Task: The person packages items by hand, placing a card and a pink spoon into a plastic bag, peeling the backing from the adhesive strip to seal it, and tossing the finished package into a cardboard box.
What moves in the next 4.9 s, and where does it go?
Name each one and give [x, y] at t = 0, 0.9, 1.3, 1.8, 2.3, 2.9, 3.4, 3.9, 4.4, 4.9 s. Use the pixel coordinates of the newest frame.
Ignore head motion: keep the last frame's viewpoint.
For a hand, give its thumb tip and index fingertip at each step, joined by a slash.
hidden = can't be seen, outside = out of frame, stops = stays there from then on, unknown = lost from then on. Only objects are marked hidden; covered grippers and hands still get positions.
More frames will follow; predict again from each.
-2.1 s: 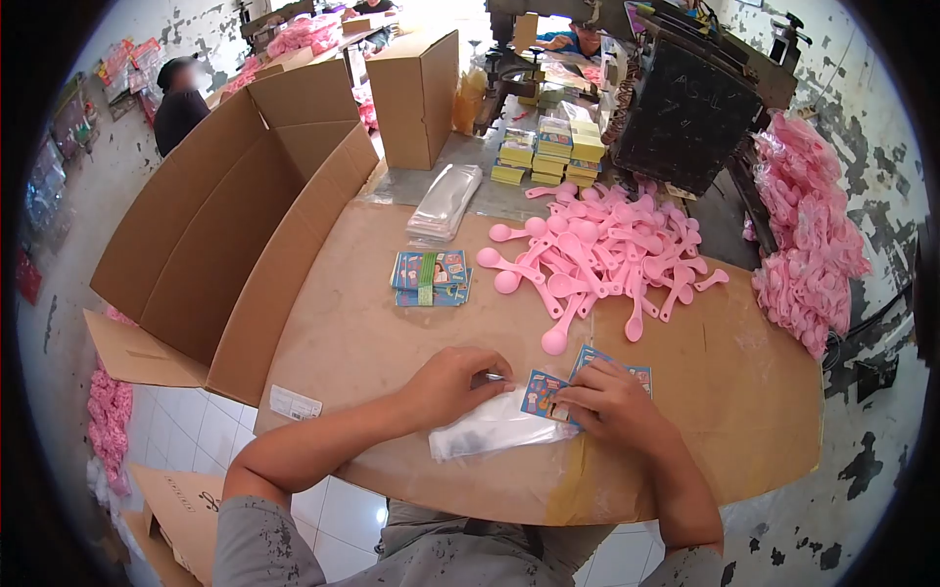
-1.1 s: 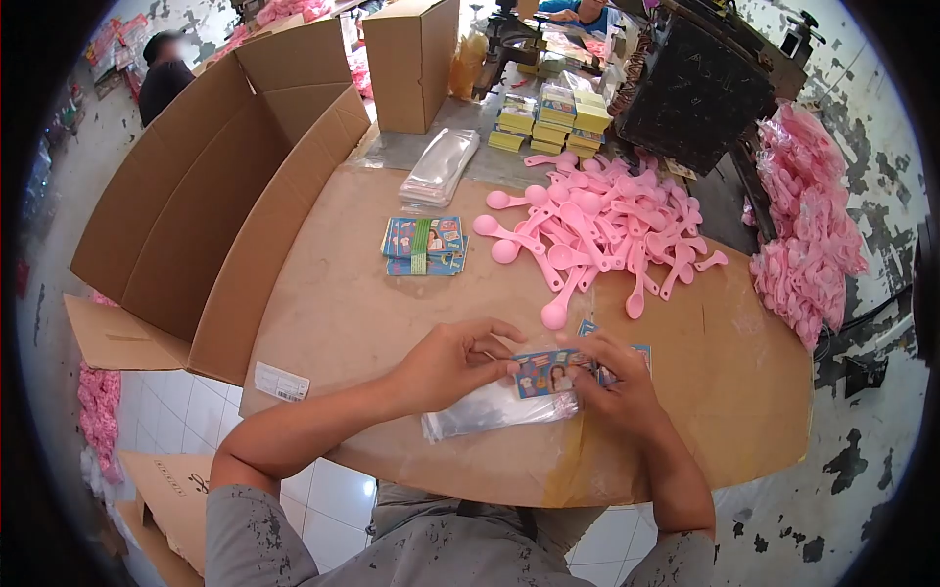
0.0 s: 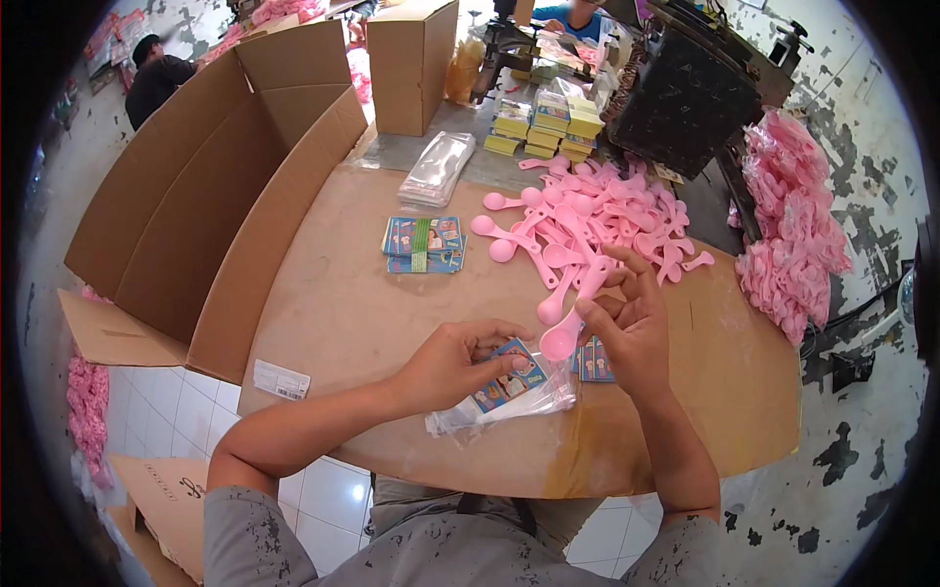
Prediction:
blue printed card with yellow back: [504, 376] hidden hidden hidden [501, 387] [511, 376] [502, 391] [530, 375] [530, 376] [533, 349]
clear plastic bag: [499, 384] [509, 380] [501, 376] [495, 379] [500, 382] [511, 373] [500, 383] [530, 372] [530, 376] [533, 349]
pink plastic spoon: [576, 313] [517, 382] hidden hidden hidden hidden hidden hidden [528, 395] [379, 266]
left hand: [520, 362]/[530, 342] [518, 376]/[535, 330] [513, 364]/[533, 339] [503, 364]/[518, 318] [503, 349]/[522, 312] [504, 328]/[518, 299] [476, 306]/[495, 320] [509, 344]/[520, 330] [508, 344]/[523, 333] [513, 344]/[527, 311]
right hand: [582, 303]/[604, 247] [560, 352]/[571, 341] [538, 349]/[543, 332] [532, 341]/[531, 316] [617, 320]/[623, 310] [750, 347]/[763, 313] [520, 383]/[520, 345] [560, 349]/[556, 338] [564, 349]/[553, 340] [561, 356]/[558, 310]

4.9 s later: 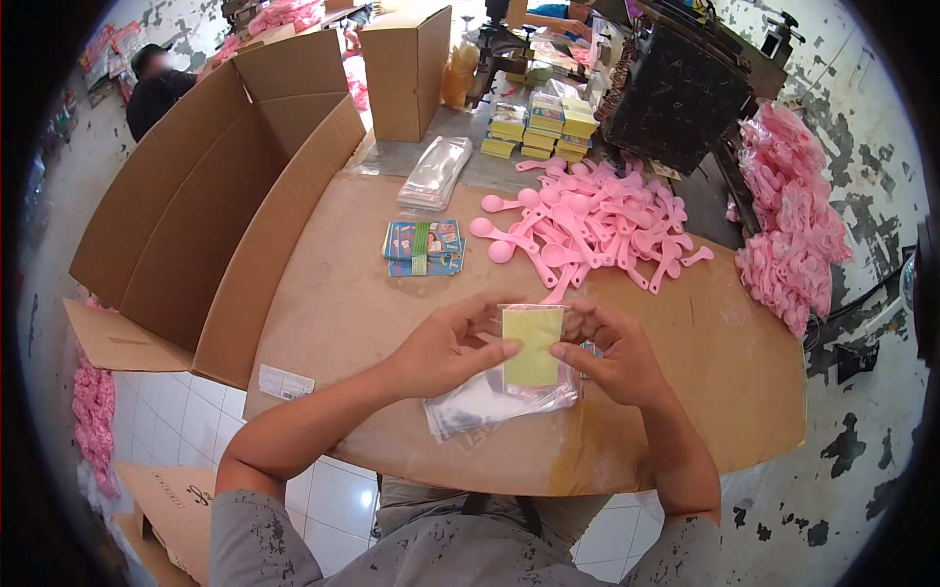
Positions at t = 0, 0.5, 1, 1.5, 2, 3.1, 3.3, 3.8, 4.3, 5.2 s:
blue printed card with yellow back: [532, 346] [253, 143] hidden hidden hidden hidden hidden hidden hidden hidden
clear plastic bag: [532, 346] [253, 143] hidden hidden hidden hidden hidden hidden hidden hidden
pink plastic spoon: [378, 268] [250, 146] hidden hidden hidden hidden hidden hidden hidden hidden
blue printed card with yellow back: [613, 357] [613, 357] [618, 340] [593, 344] [564, 364] [496, 377] [500, 380] [504, 385] [504, 390] [492, 420]
clear plastic bag: hidden [498, 390] [508, 385] [498, 368] [504, 387] [495, 380] [499, 382] [502, 386] [504, 390] [508, 408]
pink plastic spoon: hidden [695, 256] [695, 256] [695, 256] [695, 256] [673, 263] [665, 297] [673, 359] [676, 357] [507, 405]
left hand: [512, 342]/[525, 310] [482, 299]/[479, 274] [508, 366]/[512, 346] [515, 347]/[514, 330] [521, 366]/[527, 329] [512, 363]/[525, 337] [517, 359]/[529, 342] [521, 367]/[533, 346] [523, 371]/[537, 345] [526, 388]/[546, 375]
right hand: [560, 352]/[555, 307] [621, 347]/[620, 322] [613, 344]/[618, 332] [600, 356]/[598, 329] [576, 364]/[576, 332] [680, 284]/[673, 264] [674, 307]/[671, 291] [677, 355]/[685, 348] [680, 370]/[683, 356] [599, 361]/[553, 325]

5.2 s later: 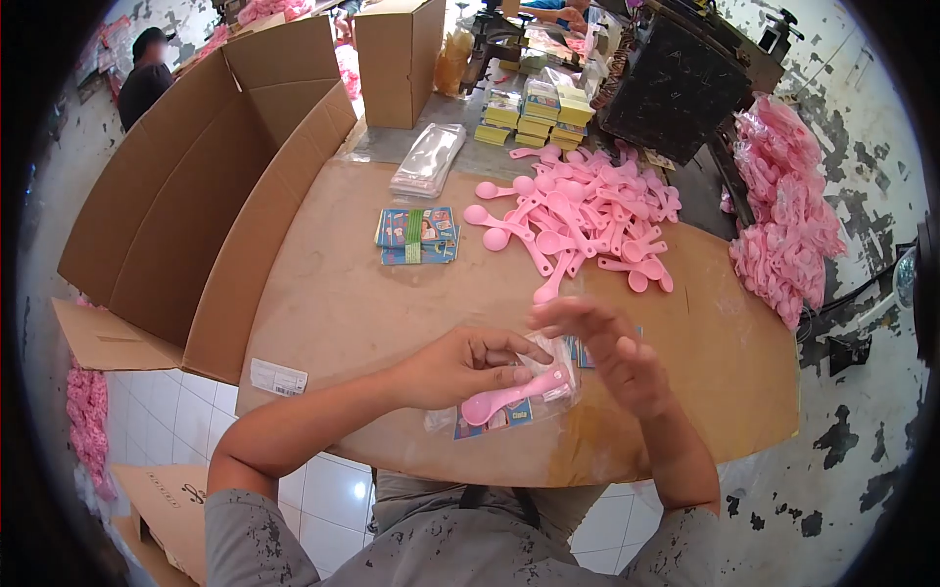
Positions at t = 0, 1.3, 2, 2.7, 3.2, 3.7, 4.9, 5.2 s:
blue printed card with yellow back: [493, 412] [505, 402] [499, 403] [493, 396] [516, 381] [526, 368] [533, 359] [537, 353]
clear plastic bag: [508, 399] [504, 394] [501, 397] [494, 393] [516, 378] [526, 366] [533, 359] [537, 353]
pink plastic spoon: [511, 396] [478, 432] [481, 434] [493, 426] [538, 410] [544, 389] [564, 382] [569, 384]
left hand: [526, 378]/[546, 365] [513, 373]/[524, 325] [523, 382]/[540, 327] [513, 367]/[527, 312] [522, 340]/[532, 327] [512, 336]/[526, 329] [513, 341]/[524, 314] [520, 360]/[526, 343]
right hand: [603, 350]/[555, 314] [533, 343]/[534, 323] [551, 340]/[554, 328] [707, 324]/[709, 317] [733, 314]/[736, 294] [554, 350]/[544, 335] [556, 363]/[545, 334] [569, 350]/[557, 329]

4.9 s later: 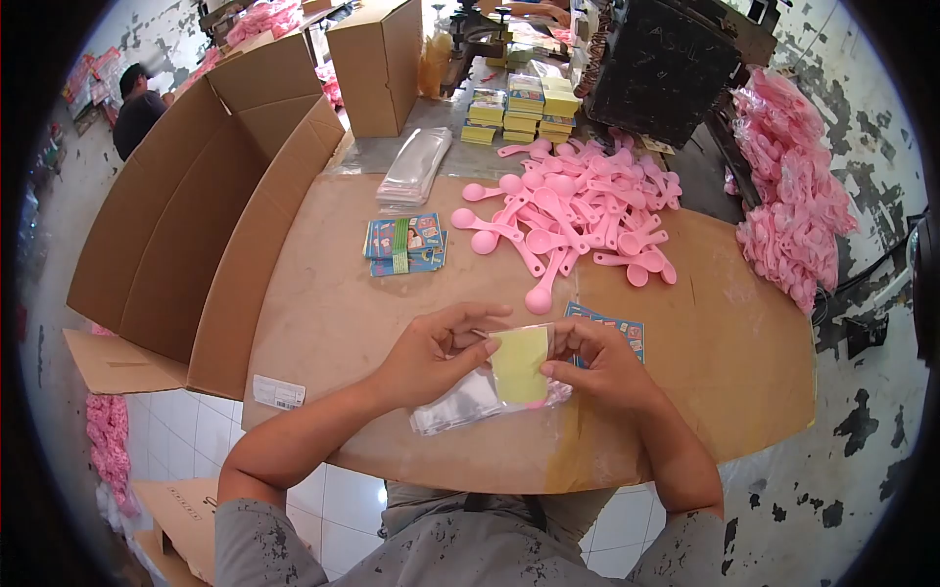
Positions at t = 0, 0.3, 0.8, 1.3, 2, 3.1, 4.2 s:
blue printed card with yellow back: [520, 365] [524, 359] [189, 154] hidden hidden hidden hidden
clear plastic bag: [520, 365] [524, 359] [189, 154] hidden hidden hidden hidden
blue printed card with yellow back: [621, 339] [621, 339] [621, 339] [625, 337] [551, 364] [488, 387] [480, 390]
pink plastic spoon: [629, 260] [629, 260] [629, 260] [629, 260] [629, 260] hidden [598, 302]
left hand: [497, 349]/[509, 319] [505, 368]/[514, 349] [451, 286]/[451, 263] [497, 360]/[501, 337] [485, 331]/[486, 318] [507, 369]/[518, 327] [508, 367]/[517, 328]
right hand: [545, 368]/[534, 339] [558, 355]/[545, 333] [623, 337]/[621, 308] [630, 333]/[634, 316] [565, 367]/[549, 352] [609, 289]/[601, 269] [618, 313]/[612, 301]

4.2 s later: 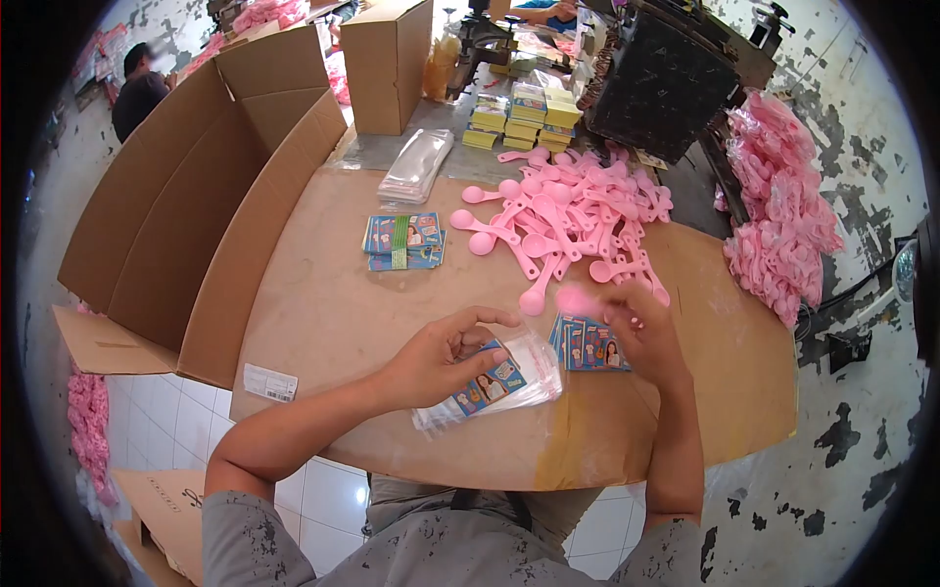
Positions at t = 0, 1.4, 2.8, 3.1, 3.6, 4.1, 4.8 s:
blue printed card with yellow back: [486, 379] hidden [494, 388] [495, 385] [505, 373] [517, 377] [516, 351]
clear plastic bag: [486, 380] [488, 380] [491, 386] [493, 382] [503, 371] [518, 376] [517, 350]
pink plastic spoon: [590, 305] [500, 385] hidden hidden [500, 404] [515, 408] hidden
left hand: [506, 362]/[515, 326] [501, 400]/[529, 349] [497, 351]/[515, 308] [500, 345]/[514, 311] [494, 341]/[506, 328] [491, 353]/[513, 336] [493, 336]/[507, 300]
right hand: [610, 316]/[605, 304] [543, 352]/[543, 332] [762, 336]/[770, 312] [695, 327]/[699, 302] [533, 351]/[523, 333] [552, 351]/[539, 340] [542, 361]/[533, 332]

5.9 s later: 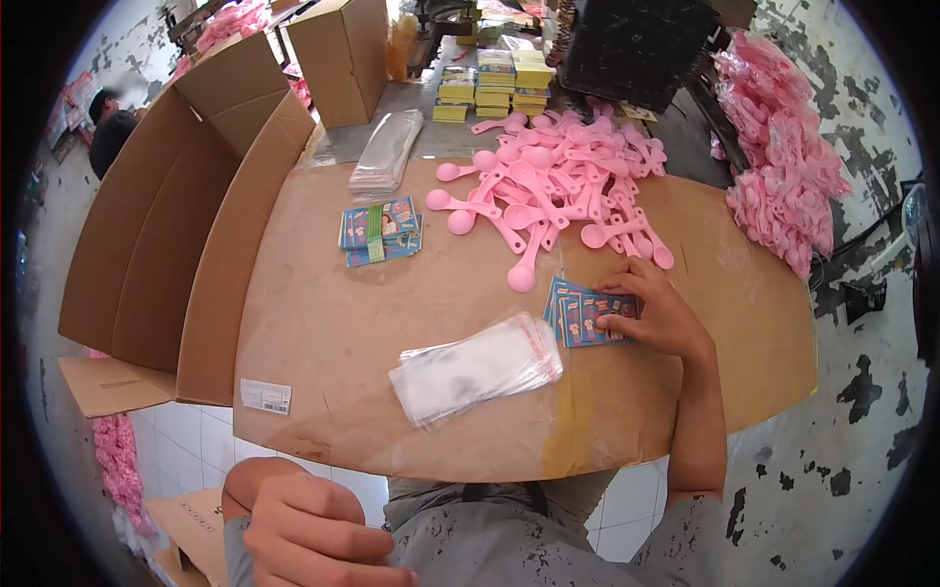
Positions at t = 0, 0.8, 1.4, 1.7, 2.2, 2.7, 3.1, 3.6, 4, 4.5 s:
blue printed card with yellow back: [608, 317] [586, 312] [557, 304] [539, 329] [488, 377] [476, 367] [478, 378] [475, 386] [466, 399] hidden
clear plastic bag: [476, 368] [491, 368] [470, 363] [473, 371] [487, 375] [473, 370] [470, 384] [461, 391] [458, 396] [433, 384]
pink plastic spoon: [641, 290] [641, 290] [641, 290] [641, 290] [641, 290] [621, 287] [540, 322] [495, 331] [472, 381] [490, 356]
left hand: outside [494, 343]/[487, 317] [489, 329]/[485, 302] [496, 342]/[491, 288] [501, 361]/[505, 308] [493, 349]/[499, 306] [498, 360]/[510, 322] [493, 350]/[510, 335] [490, 355]/[512, 345] [476, 364]/[499, 318]
right hand: [603, 328]/[601, 292] [586, 322]/[584, 304] [572, 316]/[567, 276] [560, 327]/[551, 285] [531, 357]/[522, 336] [625, 291]/[617, 279] [557, 300]/[561, 251] [524, 308]/[526, 267] [531, 320]/[507, 304] [514, 327]/[511, 312]

